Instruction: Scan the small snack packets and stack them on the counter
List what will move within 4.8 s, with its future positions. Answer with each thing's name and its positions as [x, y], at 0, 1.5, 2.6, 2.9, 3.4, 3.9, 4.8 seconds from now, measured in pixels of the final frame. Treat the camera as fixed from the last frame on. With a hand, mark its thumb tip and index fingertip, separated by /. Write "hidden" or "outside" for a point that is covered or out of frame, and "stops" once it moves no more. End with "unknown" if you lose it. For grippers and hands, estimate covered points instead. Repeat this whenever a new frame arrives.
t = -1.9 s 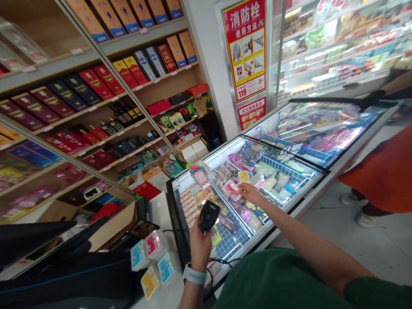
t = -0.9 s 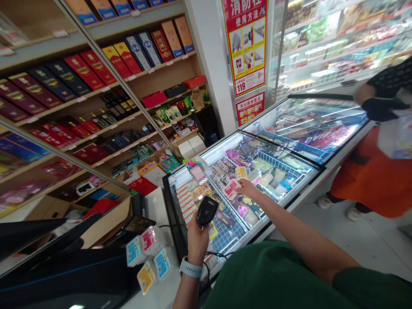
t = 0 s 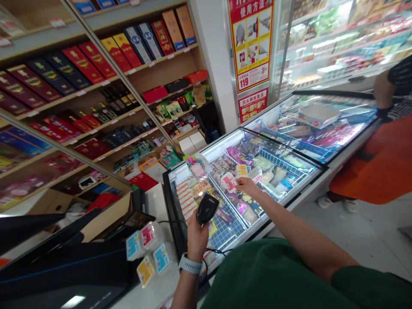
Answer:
right hand: [233, 187]/[233, 183] [236, 178]/[236, 175] stops

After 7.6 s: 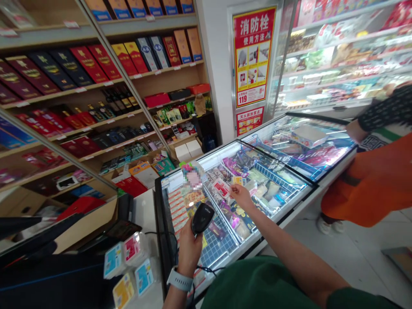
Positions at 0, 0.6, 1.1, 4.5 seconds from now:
black handheld barcode scanner: [202, 218] [201, 218] [200, 219] [196, 230]
small clear packet with red label: [221, 188] [220, 190] [221, 191] [124, 287]
left hand: [199, 229]/[198, 214] [198, 231]/[196, 216] [199, 231]/[196, 216] [194, 245]/[192, 227]
right hand: [230, 191]/[229, 189] [229, 194]/[228, 193] [228, 195]/[228, 194] [206, 216]/[209, 216]

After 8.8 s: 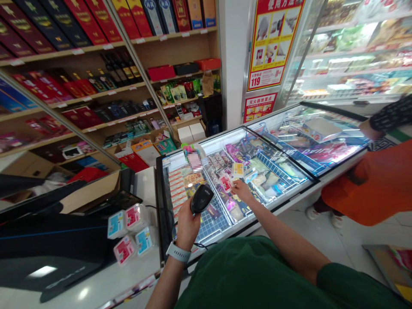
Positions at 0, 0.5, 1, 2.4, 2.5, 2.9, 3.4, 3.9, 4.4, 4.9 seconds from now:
black handheld barcode scanner: [202, 198] [198, 201] [186, 188] [202, 204] stops
left hand: [197, 212]/[197, 197] [194, 212]/[196, 196] [179, 202]/[180, 186] [197, 217]/[200, 204] stops
right hand: [231, 190]/[230, 186] [231, 186]/[231, 185] [231, 184]/[231, 182] stops

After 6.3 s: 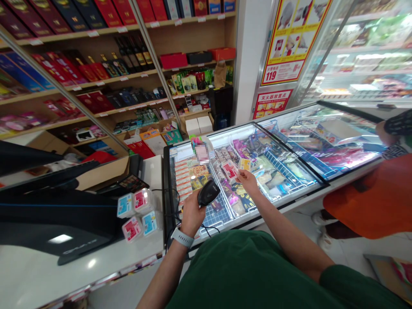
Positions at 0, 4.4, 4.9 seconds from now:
black handheld barcode scanner: [208, 193] [192, 203] [198, 202]
small clear packet with red label: [229, 170] [150, 221] [150, 221]
left hand: [203, 203]/[207, 191] [188, 214]/[187, 200] unknown

